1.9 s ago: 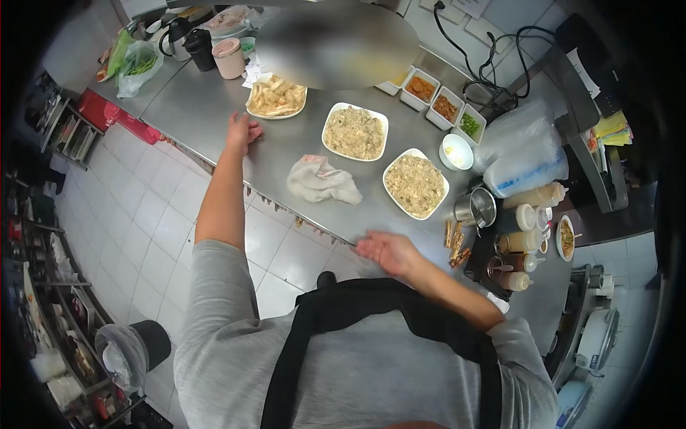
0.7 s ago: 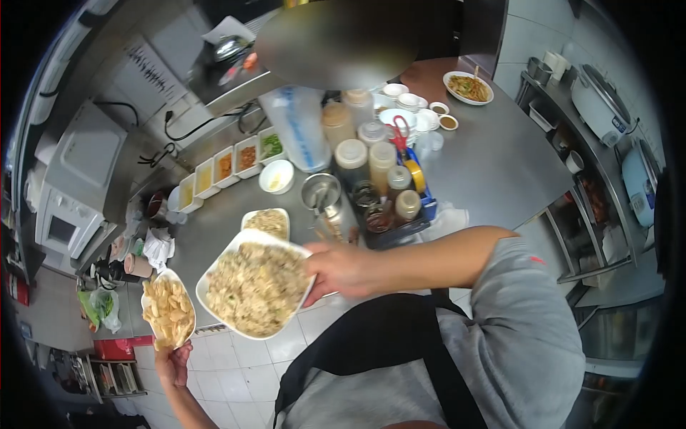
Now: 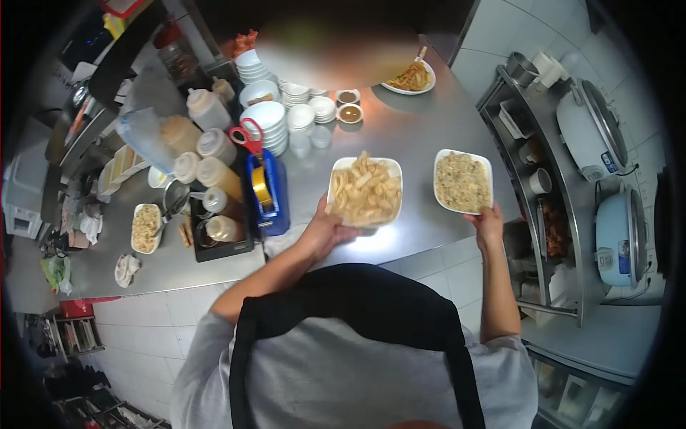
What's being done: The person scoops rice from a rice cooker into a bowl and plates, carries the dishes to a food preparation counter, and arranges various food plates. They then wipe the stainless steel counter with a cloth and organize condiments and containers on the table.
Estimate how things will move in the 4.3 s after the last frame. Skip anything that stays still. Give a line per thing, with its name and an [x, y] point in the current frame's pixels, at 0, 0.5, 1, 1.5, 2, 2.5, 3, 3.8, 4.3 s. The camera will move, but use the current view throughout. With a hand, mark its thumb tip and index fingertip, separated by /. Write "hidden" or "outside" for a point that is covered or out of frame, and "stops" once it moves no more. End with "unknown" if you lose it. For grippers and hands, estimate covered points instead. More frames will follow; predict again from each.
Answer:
white square plate of fried pieces: [364, 192] [393, 132] [388, 135] stops
white square plate of fried rice: [463, 181] [447, 133] stops
wooden clothespin: [184, 235] [184, 235] [184, 235] [184, 235] [184, 235] [184, 235] [182, 233] [321, 233] [406, 110]
left hand: [341, 220]/[335, 191] [388, 155]/[367, 138] [345, 215]/[348, 196] [345, 214]/[347, 195] [345, 216]/[347, 195] [348, 222]/[348, 205] [175, 246]/[170, 240] [317, 251]/[301, 221] [362, 173]/[349, 151]
right hand: [481, 206]/[481, 192] [468, 151]/[473, 141] [285, 77]/[280, 73] [260, 84]/[255, 84] [267, 98]/[260, 93] [235, 89]/[229, 85] [323, 255]/[313, 241] [330, 231]/[321, 218] [412, 97]/[418, 96]

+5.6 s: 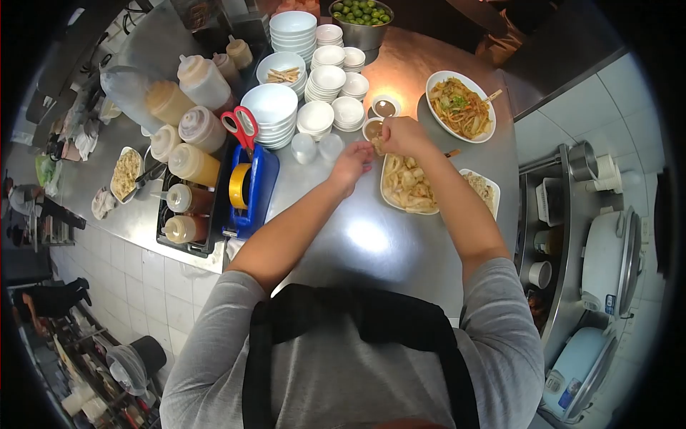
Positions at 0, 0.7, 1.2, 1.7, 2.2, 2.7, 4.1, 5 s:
small piece of fried food: hidden hidden [394, 123] [381, 96] [316, 113] [314, 122] stops
white cloth: [245, 251] [245, 251] [245, 251] [258, 253] [264, 253] [248, 258] [238, 261] [263, 259]
left hand: [367, 151]/[371, 145] [363, 150]/[361, 139] [343, 194]/[348, 179] [266, 264]/[269, 250] [271, 271]/[271, 255] [296, 270]/[295, 252] [211, 330]/[211, 326] [186, 306]/[178, 296]
right hand: [387, 151]/[388, 138] [382, 141]/[382, 134] [396, 121]/[397, 117] [389, 100]/[387, 97] [320, 121]/[324, 114] [371, 250]/[372, 250] [248, 269]/[243, 258] [265, 251]/[269, 245]

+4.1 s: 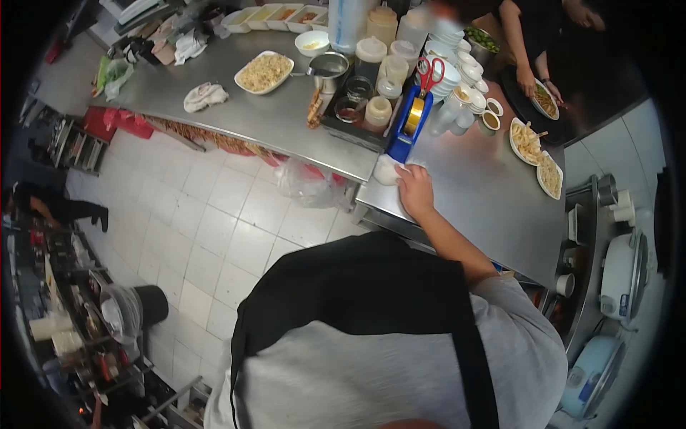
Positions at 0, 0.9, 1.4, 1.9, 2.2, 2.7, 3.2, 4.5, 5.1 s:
stained white cloth: [205, 97] [205, 97] [205, 97] [260, 47] [242, 66] [158, 111] [203, 72] [201, 83] [201, 83]
white cloth: [394, 169] [417, 175] stops
left hand: [278, 269]/[276, 267] [275, 225]/[268, 213] [209, 93]/[197, 87] [257, 43]/[256, 30] [239, 66]/[246, 54] [149, 121]/[153, 106] [198, 87]/[203, 72] [175, 84]/[178, 63] [179, 77]/[179, 52]
right hand: [401, 180]/[399, 169] [415, 172]/[419, 168] [446, 178]/[452, 173] [419, 200]/[429, 202] [421, 212]/[435, 218] [432, 275]/[434, 291] [435, 300]/[439, 313] unknown

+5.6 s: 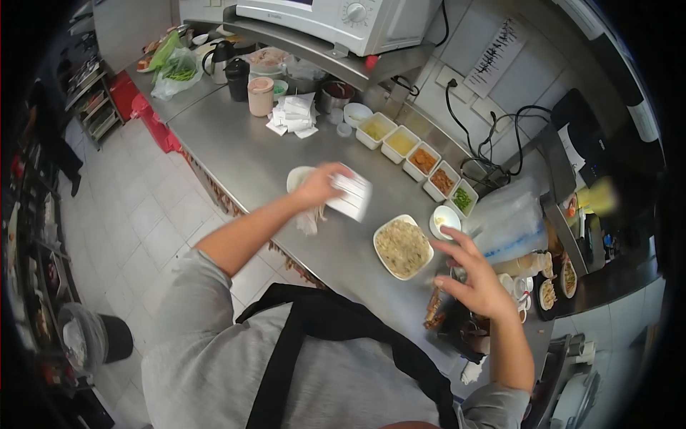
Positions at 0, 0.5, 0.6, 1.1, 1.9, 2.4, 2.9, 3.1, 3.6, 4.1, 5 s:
white paper order ticket: [349, 193] [300, 111] [300, 116] [297, 112] [297, 112] hidden hidden hidden hidden hidden hidden
small white sauce dish: hidden hidden hidden hidden hidden hidden hidden hidden [523, 300] [517, 329] [509, 336]
left hand: [342, 194]/[350, 178] [296, 107]/[293, 97] [295, 119]/[292, 107] [280, 177]/[272, 146] [283, 183]/[275, 155] [284, 177]/[272, 153] [371, 278]/[364, 250] [392, 292]/[388, 270] [393, 286]/[393, 268] [393, 286]/[392, 266] [394, 291]/[393, 270]
right hand: [440, 285]/[437, 246] [412, 302]/[428, 279] [412, 300]/[429, 274] [582, 60]/[580, 25] [559, 16]/outside [377, 321]/[383, 310] [531, 348]/[532, 344] [522, 322]/[523, 320] [521, 314]/[522, 309] [515, 336]/[518, 334] [520, 315]/[537, 307]

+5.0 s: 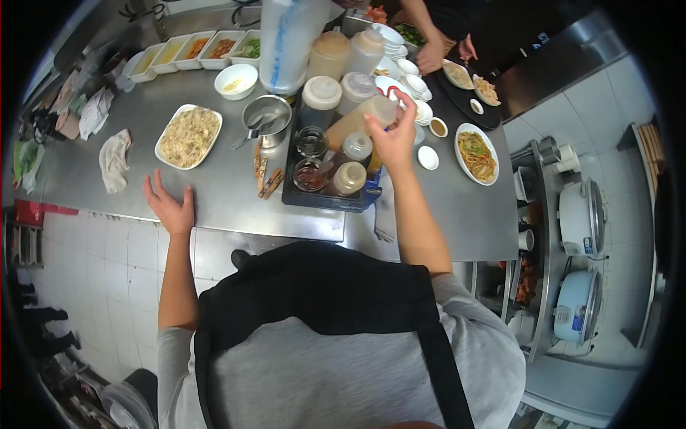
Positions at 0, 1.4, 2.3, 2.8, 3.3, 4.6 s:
squeeze bottle of orange sauce: [362, 121] [471, 201] [446, 182] [450, 168] [453, 167] [452, 188]
right hand: [368, 115]/[398, 92] [500, 213]/[498, 208] [440, 198]/[456, 174] [460, 179]/[459, 161] [464, 176]/[463, 160] [445, 181]/[452, 177]

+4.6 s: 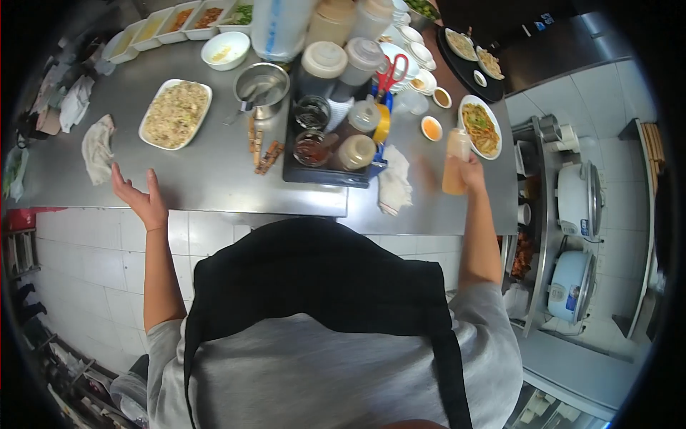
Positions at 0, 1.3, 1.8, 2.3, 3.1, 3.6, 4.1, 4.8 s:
small white sauce dish: [431, 129] [431, 129] [431, 129] [431, 129] [431, 129] [434, 125] [455, 67] [431, 56]
squeeze bottle of orange sauce: [457, 161] [354, 93] stops
left hand: [150, 166]/[116, 162] [250, 19]/[249, 19] [191, 28]/[195, 26] [476, 116]/[475, 112] [441, 124]/[447, 118] [407, 199]/[413, 182] [404, 199]/[410, 181] [401, 199]/[405, 180]
right hand: [451, 154]/[457, 150] [391, 94]/[420, 85] [452, 181]/[458, 175] [462, 197]/[462, 190] [452, 159]/[462, 149] [437, 135]/[447, 119] [453, 75]/[465, 64] [432, 62]/[437, 51]

